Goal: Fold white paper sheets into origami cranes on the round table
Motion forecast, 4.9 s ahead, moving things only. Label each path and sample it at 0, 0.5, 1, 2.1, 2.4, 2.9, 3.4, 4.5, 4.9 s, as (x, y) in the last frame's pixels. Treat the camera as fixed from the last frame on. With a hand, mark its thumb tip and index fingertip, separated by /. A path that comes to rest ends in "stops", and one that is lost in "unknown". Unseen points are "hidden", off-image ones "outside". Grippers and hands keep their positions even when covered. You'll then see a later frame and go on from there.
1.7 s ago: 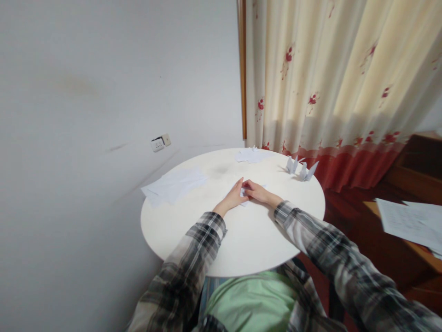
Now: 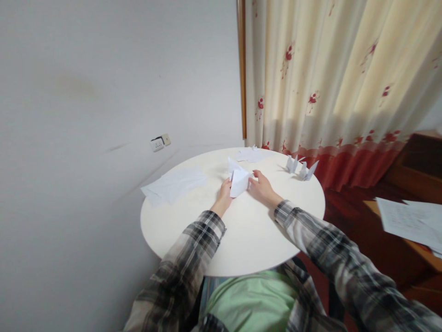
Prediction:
partly folded white origami paper: (238, 180) (237, 181) (238, 182) (244, 188) (243, 191) (241, 190) (242, 191) (247, 194) (247, 192)
left hand: (236, 178)/(238, 175) (228, 172)/(240, 174) (227, 172)/(240, 173) (245, 188)/(245, 184) (243, 184)/(242, 183) (240, 185)/(239, 180) (240, 187)/(240, 182) (248, 207)/(250, 188) (248, 197)/(250, 188)
right hand: (250, 179)/(251, 172) (248, 182)/(248, 176) (250, 181)/(251, 171) (253, 175)/(253, 171) (250, 179)/(249, 175) (248, 184)/(248, 176) (249, 187)/(247, 178) (250, 185)/(247, 184) (248, 180)/(247, 185)

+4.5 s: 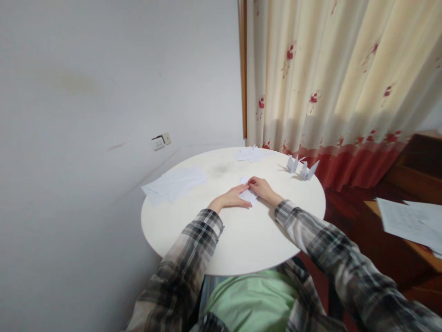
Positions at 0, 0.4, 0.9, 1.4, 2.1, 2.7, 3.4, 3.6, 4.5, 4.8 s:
partly folded white origami paper: (247, 194) (247, 192) (242, 192) (241, 188) stops
left hand: (249, 207)/(250, 187) (249, 197)/(251, 188) (239, 180)/(238, 183) (234, 180)/(234, 178) (243, 191)/(249, 188) (242, 190)/(247, 186) (242, 190)/(247, 187) (242, 190)/(247, 186) (241, 189)/(245, 185) (238, 189)/(237, 183)

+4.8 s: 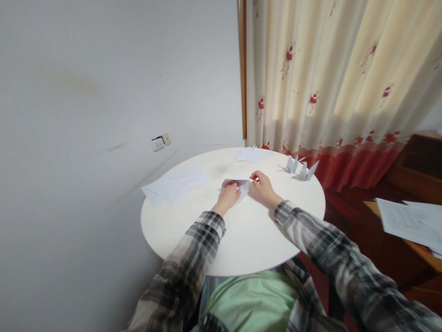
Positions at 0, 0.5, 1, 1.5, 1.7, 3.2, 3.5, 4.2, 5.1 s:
right hand: (255, 183)/(250, 180) (249, 184)/(251, 187) (247, 185)/(249, 190) (247, 186)/(248, 190) (247, 185)/(249, 190) (246, 190)/(246, 190) (244, 187)/(247, 189) (244, 187)/(249, 187) (252, 183)/(252, 184)

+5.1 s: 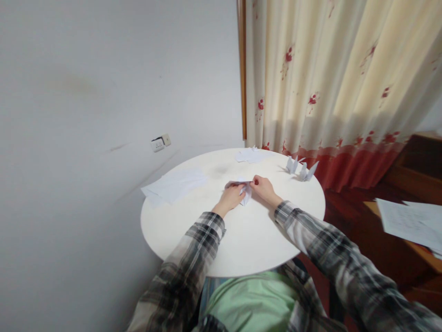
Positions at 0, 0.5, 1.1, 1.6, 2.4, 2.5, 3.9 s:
right hand: (252, 183)/(252, 185) (252, 186)/(253, 187) (251, 187)/(253, 189) (251, 189)/(253, 190) (250, 183)/(248, 190) (251, 182)/(249, 189) (243, 189)/(243, 179)

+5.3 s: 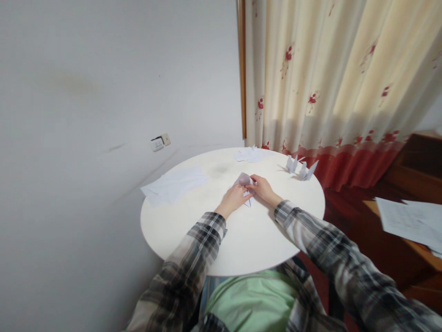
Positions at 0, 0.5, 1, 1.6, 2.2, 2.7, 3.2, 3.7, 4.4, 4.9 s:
left hand: (252, 195)/(249, 192) (250, 194)/(247, 193) (246, 191)/(245, 189) (246, 191)/(244, 192) (245, 191)/(245, 192) (245, 191)/(243, 189) (244, 187)/(243, 187) stops

